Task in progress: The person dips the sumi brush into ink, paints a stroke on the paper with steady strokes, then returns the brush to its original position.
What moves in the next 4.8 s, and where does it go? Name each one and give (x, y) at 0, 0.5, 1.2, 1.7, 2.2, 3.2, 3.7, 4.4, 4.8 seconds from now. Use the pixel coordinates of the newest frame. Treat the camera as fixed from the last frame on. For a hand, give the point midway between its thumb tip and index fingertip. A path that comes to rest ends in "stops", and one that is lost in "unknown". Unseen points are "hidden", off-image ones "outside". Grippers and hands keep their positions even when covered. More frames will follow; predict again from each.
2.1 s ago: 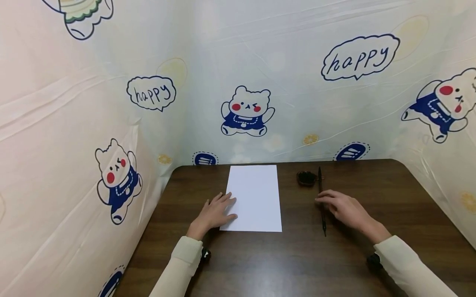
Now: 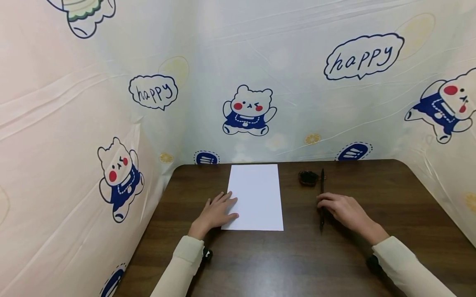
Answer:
dark sumi brush: (322, 199) (322, 197) (320, 193) (318, 190) (319, 186) (321, 174) (324, 171) (326, 167) (326, 167)
right hand: (316, 207) (317, 204) (314, 201) (311, 199) (311, 191) (316, 177) (317, 172) (318, 167) (318, 167)

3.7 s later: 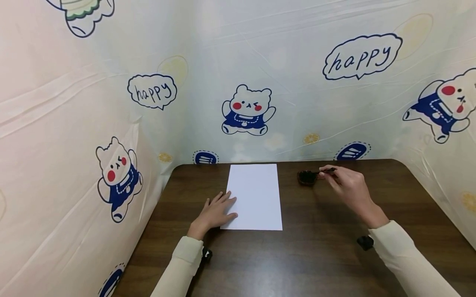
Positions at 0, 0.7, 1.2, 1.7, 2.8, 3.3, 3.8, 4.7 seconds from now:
dark sumi brush: (323, 171) (325, 167) (325, 167) (327, 167) (333, 164) (329, 163) (331, 167) (335, 166)
right hand: (316, 172) (317, 167) (317, 167) (320, 167) (325, 163) (322, 162) (321, 166) (327, 164)

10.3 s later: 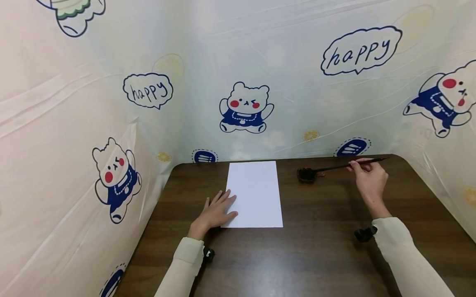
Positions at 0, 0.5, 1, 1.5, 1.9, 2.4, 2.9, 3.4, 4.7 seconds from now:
dark sumi brush: (351, 165) (354, 165) (353, 160) (350, 163) (353, 163) (355, 163) (356, 160) (354, 156) (334, 146)
right hand: (347, 161) (350, 160) (350, 157) (346, 158) (349, 159) (351, 158) (352, 156) (350, 153) (328, 142)

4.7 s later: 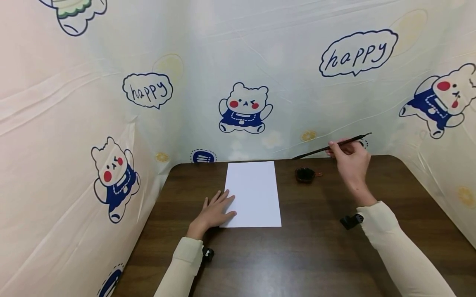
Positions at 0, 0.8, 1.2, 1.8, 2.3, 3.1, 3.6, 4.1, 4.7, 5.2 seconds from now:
dark sumi brush: (332, 146) (314, 145) (306, 145) (288, 150) (281, 152) (268, 156) (263, 161) (260, 164) (255, 167) (252, 169)
right hand: (326, 142) (309, 141) (300, 141) (282, 147) (275, 149) (263, 153) (258, 157) (254, 160) (248, 163) (246, 167)

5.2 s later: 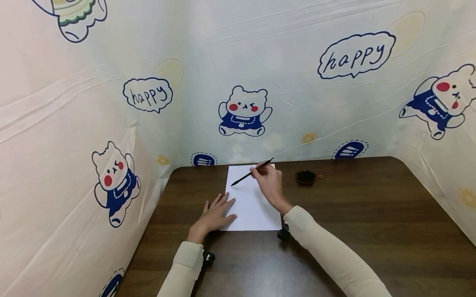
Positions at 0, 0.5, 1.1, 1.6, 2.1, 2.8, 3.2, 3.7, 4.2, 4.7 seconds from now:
dark sumi brush: (252, 172) (253, 175) (252, 177) (253, 176) (255, 176) (262, 176) (267, 176) (274, 175) (279, 175) (284, 175)
right hand: (246, 169) (246, 172) (245, 175) (245, 175) (248, 174) (255, 174) (260, 173) (267, 172) (273, 172) (278, 172)

